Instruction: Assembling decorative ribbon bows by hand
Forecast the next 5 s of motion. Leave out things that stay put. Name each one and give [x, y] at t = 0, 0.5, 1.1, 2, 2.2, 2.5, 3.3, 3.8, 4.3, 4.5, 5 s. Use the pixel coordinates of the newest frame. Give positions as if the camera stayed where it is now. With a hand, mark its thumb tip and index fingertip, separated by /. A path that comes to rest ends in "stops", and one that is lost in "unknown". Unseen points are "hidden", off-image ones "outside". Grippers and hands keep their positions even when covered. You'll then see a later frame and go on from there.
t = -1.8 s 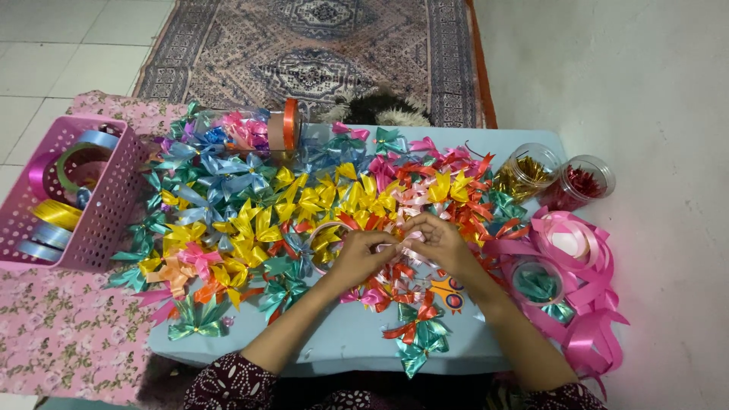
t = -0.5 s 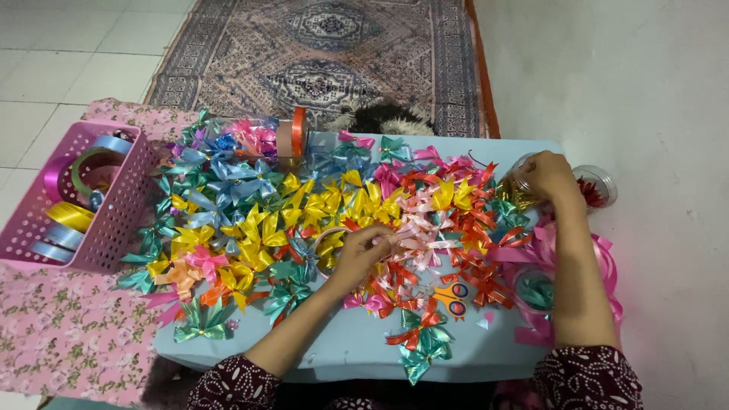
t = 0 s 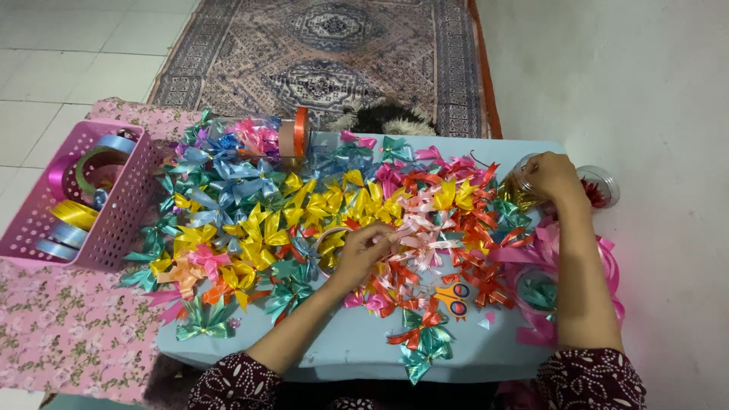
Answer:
gold twist tie: hidden hidden hidden hidden hidden [540, 169] [409, 218] [411, 220] [409, 220] hidden hidden
right hand: [528, 176]/[525, 178] [543, 168]/[541, 172] [551, 168]/[547, 165] [537, 167]/[543, 170] [540, 166]/[539, 171] [552, 159]/[549, 162] [418, 224]/[412, 225] [417, 231]/[414, 230] [415, 226]/[412, 223] stops

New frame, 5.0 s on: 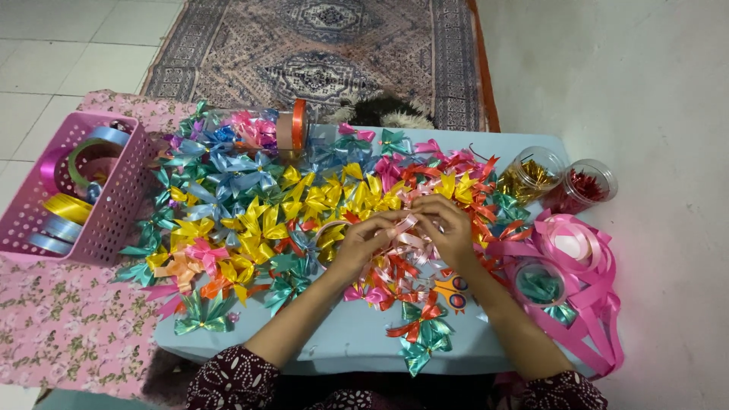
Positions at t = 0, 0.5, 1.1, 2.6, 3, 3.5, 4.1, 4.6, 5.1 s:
light pink ribbon bow: [406, 227] [386, 214] [395, 219] [399, 225] [398, 231] [399, 232] [397, 232] [396, 227] [389, 219]
left hand: [399, 234]/[401, 237] [373, 213]/[378, 214] [392, 225]/[394, 228] [389, 230]/[391, 231] [392, 235]/[394, 235] [393, 240]/[395, 241] [394, 241]/[397, 233] [394, 236]/[394, 231] [385, 219]/[386, 220]
right hand: [414, 216]/[412, 213] [404, 231]/[403, 204] [397, 239]/[399, 203] [390, 235]/[393, 223] [393, 236]/[392, 225] [394, 233]/[394, 229] [396, 230]/[398, 226] [392, 232]/[393, 217] [399, 226]/[407, 215]

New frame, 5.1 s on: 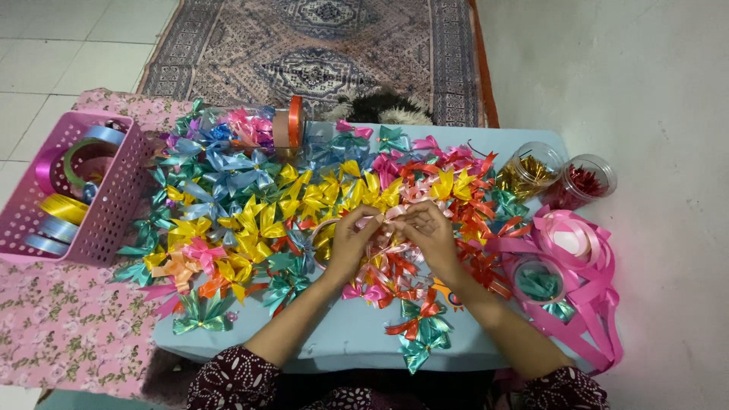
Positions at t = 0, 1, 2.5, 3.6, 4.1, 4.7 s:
light pink ribbon bow: [388, 218] [394, 228] stops
gold twist tie: [386, 224] [390, 228] [392, 231] [393, 232] [401, 233] [392, 228]
left hand: [384, 217]/[385, 218] [394, 230]/[394, 228] [390, 233]/[394, 229] [392, 235]/[394, 239] [394, 234]/[395, 238] [395, 229]/[396, 234]
right hand: [399, 224]/[407, 213] [395, 228]/[395, 223] [395, 236]/[398, 234] [396, 235]/[398, 234] [399, 234]/[405, 231] [399, 231]/[401, 213]

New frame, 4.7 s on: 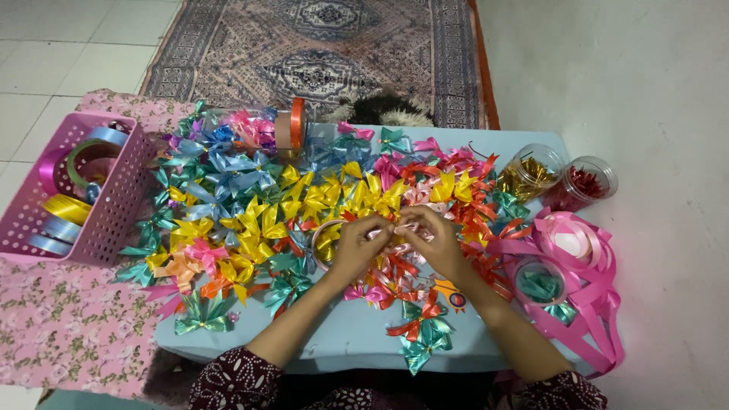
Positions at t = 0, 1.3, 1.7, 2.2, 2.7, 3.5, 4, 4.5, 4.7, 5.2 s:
light pink ribbon bow: [398, 229] [388, 232] [392, 226] [396, 222] [398, 222] [407, 235] stops
gold twist tie: [392, 229] hidden [389, 226] [383, 222] [384, 221] [393, 231] [402, 244] [398, 241] [399, 236] [402, 234]
left hand: [395, 230]/[396, 234] [387, 223]/[390, 228] [393, 226]/[394, 226] [385, 221]/[384, 220] [387, 220]/[387, 218] [394, 231]/[395, 229] [401, 244]/[402, 244] [397, 238]/[400, 236] [395, 236]/[398, 235] [396, 242]/[398, 240]
right hand: [399, 232]/[401, 214] [392, 230]/[389, 234] [398, 229]/[395, 228] [386, 244]/[390, 231] [389, 238]/[392, 234] [411, 229]/[402, 227] [404, 232]/[403, 242] [403, 233]/[399, 231] stops

